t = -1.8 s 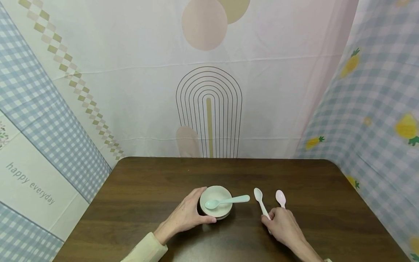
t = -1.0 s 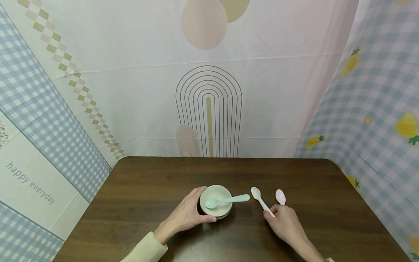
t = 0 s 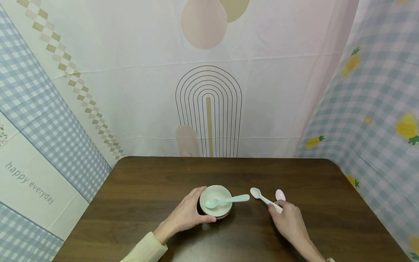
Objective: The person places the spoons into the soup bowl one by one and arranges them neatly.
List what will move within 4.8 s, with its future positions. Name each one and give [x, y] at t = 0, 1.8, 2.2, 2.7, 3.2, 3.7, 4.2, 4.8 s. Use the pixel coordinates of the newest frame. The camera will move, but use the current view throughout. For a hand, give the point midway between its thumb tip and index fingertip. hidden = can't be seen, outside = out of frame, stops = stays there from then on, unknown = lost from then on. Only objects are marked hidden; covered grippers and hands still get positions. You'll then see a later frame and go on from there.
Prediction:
white plastic spoon: [265, 200] [265, 197] [265, 196] [264, 194] [262, 193] [259, 192] [255, 191] [251, 193]
right hand: [271, 206] [272, 200] [273, 200] [272, 198] [270, 198] [267, 197] [263, 196] [258, 196]

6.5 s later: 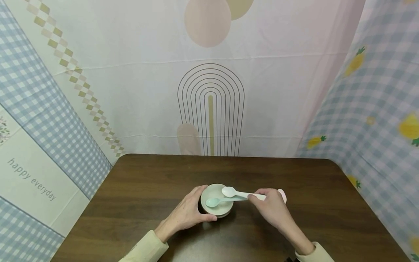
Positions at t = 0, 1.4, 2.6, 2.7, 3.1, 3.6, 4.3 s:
white plastic spoon: [244, 194] [230, 196] [227, 198] stops
right hand: [250, 198] [240, 199] [240, 198] [240, 197] [242, 196] stops

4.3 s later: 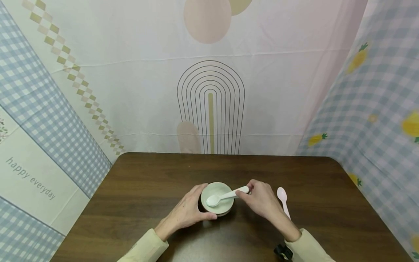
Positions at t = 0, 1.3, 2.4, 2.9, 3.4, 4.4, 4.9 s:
right hand: [243, 193] [244, 189] [242, 188] [242, 191] [241, 193] [244, 196] [251, 199]

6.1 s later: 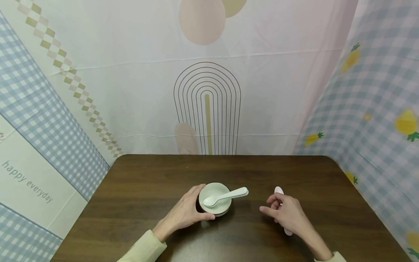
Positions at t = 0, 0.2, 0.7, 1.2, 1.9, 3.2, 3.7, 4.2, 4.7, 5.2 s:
right hand: [265, 206] [267, 207] [275, 210] [279, 215] [283, 218] [286, 220] [287, 218] [286, 217] [285, 209] [288, 202]

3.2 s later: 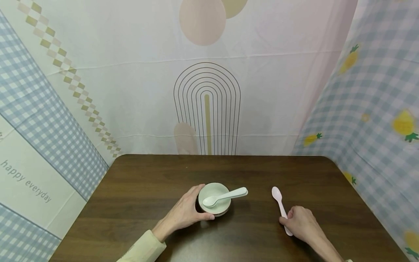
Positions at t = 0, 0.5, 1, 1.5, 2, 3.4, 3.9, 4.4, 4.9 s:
pink plastic spoon: [282, 210] [282, 208] [281, 207] [280, 201] [280, 198] [274, 191] [272, 189] [270, 188] [265, 187]
right hand: [285, 220] [286, 218] [285, 217] [284, 209] [287, 202] [283, 197] [281, 196] [279, 194] [274, 194]

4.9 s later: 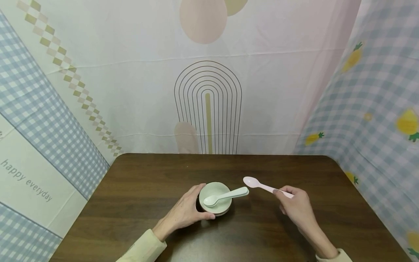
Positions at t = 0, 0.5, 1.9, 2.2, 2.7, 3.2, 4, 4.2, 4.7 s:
pink plastic spoon: [268, 188] [263, 188] [253, 189] [251, 189] [248, 190] [245, 190] [239, 191] stops
right hand: [275, 193] [271, 192] [260, 193] [258, 193] [255, 193] [252, 194] [247, 193] stops

